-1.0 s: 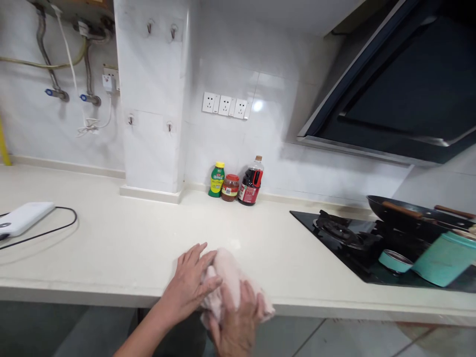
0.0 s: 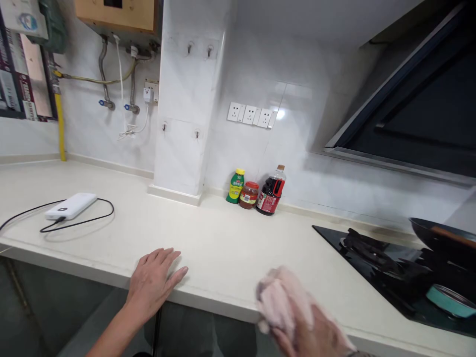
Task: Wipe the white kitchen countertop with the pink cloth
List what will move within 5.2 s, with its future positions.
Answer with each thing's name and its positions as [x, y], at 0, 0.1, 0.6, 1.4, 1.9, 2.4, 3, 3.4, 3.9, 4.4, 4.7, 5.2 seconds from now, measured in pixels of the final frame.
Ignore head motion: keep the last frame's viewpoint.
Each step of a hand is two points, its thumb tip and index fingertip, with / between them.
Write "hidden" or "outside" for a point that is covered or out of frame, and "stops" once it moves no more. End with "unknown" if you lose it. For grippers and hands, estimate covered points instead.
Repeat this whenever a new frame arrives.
pink cloth: [292, 307] [248, 296] [214, 279] [228, 288] [232, 294] [222, 295] [219, 320] [196, 337] outside [220, 330] [213, 275] [204, 249]
left hand: [183, 268]/[182, 255] [183, 269]/[181, 256] [162, 275]/[172, 260] [225, 279]/[223, 258] [230, 277]/[229, 244] [222, 262]/[227, 255] outside/[212, 277] [190, 299]/[195, 299] [214, 322]/[214, 308] [203, 290]/[191, 292] [208, 214]/[200, 218] [203, 194]/[202, 194]
right hand: [265, 322]/[274, 295] [239, 317]/[246, 291] [226, 266]/[217, 252] [289, 281]/[284, 276] [289, 282]/[285, 277] [238, 275]/[237, 250] [230, 282]/[223, 265] unknown

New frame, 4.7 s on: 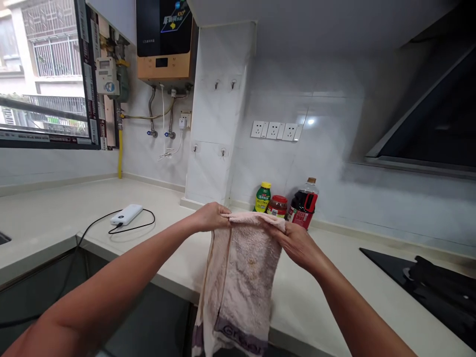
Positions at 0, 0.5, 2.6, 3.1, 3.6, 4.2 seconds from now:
pink cloth: [239, 283] [232, 258] hidden [228, 299] [258, 309] [215, 296]
left hand: [234, 225]/[228, 229] [230, 206]/[229, 206] unknown
right hand: [264, 224]/[259, 219] [253, 213]/[251, 212] unknown

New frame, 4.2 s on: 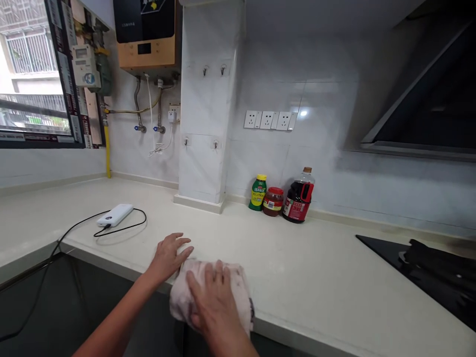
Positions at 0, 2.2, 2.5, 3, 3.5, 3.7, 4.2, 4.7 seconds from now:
pink cloth: [212, 296] [293, 249] [228, 247] [242, 258] [223, 232] [208, 231] [194, 225] [187, 250]
left hand: [189, 247]/[190, 243] [193, 260]/[193, 250] [192, 259]/[191, 250] [194, 263]/[192, 249] [195, 264]/[192, 250] [197, 265]/[192, 249] [197, 261]/[191, 245] [192, 256]/[188, 240]
right hand: [194, 319]/[192, 271] [279, 247]/[283, 241] [231, 256]/[235, 246] [238, 261]/[238, 248] [207, 228]/[216, 220] [193, 228]/[201, 219] [179, 222]/[187, 215] [174, 256]/[172, 241]

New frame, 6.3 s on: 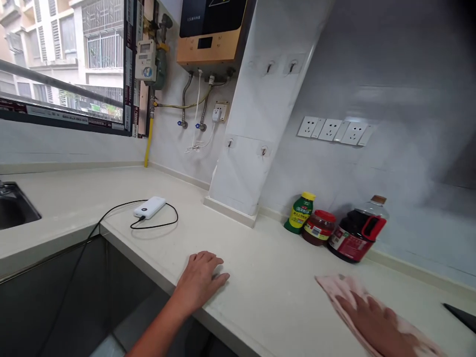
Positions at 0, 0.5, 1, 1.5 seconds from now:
pink cloth: [372, 319] [238, 289] hidden hidden
left hand: [225, 277]/[225, 268] [221, 265]/[223, 260] [221, 270]/[220, 262] [226, 277]/[223, 265]
right hand: [333, 310]/[336, 304] [219, 296]/[215, 266] unknown

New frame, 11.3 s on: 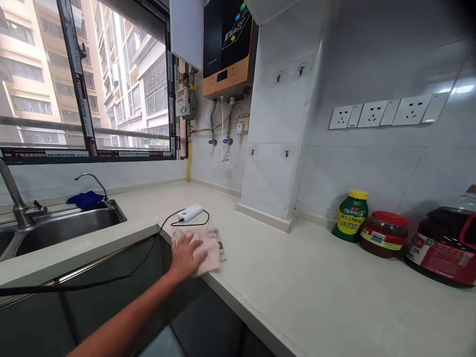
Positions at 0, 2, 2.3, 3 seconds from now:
pink cloth: [199, 251] [310, 353] [250, 306] outside
left hand: [203, 252]/[202, 243] outside [256, 315]/[253, 296] unknown

